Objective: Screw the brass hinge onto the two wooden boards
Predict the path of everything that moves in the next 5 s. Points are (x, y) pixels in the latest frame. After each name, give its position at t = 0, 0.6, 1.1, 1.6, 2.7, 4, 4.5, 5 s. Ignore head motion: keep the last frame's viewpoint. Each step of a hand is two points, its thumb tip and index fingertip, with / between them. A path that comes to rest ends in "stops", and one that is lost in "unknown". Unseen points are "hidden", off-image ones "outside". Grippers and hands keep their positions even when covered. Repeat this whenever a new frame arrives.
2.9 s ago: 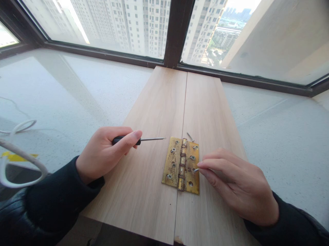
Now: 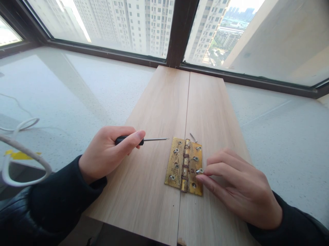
black-handled screwdriver: (140, 141) (140, 141) (140, 141) (140, 141) (140, 141) (141, 141) (226, 153) (256, 134)
left hand: (144, 131)/(135, 152) (144, 131)/(136, 152) (144, 131)/(136, 152) (144, 131)/(136, 152) (144, 131)/(136, 152) (145, 131)/(137, 151) (251, 144)/(188, 171) (189, 98)/(171, 110)
right hand: (201, 172)/(205, 178) (205, 168)/(198, 168) (209, 172)/(197, 172) (207, 170)/(209, 167) (209, 175)/(196, 170) (212, 172)/(201, 166) (251, 172)/(233, 143) (253, 133)/(245, 131)

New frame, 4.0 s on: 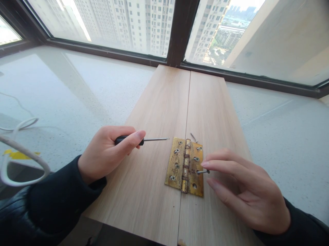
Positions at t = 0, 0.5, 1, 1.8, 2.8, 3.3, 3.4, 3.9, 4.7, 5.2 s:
black-handled screwdriver: (140, 141) (229, 153) (259, 134) (239, 148) (240, 167) (238, 167) (241, 166) hidden hidden hidden
left hand: (145, 131)/(136, 151) (254, 144)/(189, 172) (189, 97)/(171, 110) (181, 106)/(164, 112) (180, 106)/(164, 111) (181, 106)/(165, 111) stops
right hand: (213, 173)/(201, 167) (254, 174)/(236, 143) (255, 133)/(247, 131) (234, 155)/(235, 149) (228, 176)/(229, 167) (239, 166)/(240, 166) (244, 164)/(249, 170) (206, 176)/(195, 179) (204, 172)/(211, 181) (214, 173)/(201, 172)

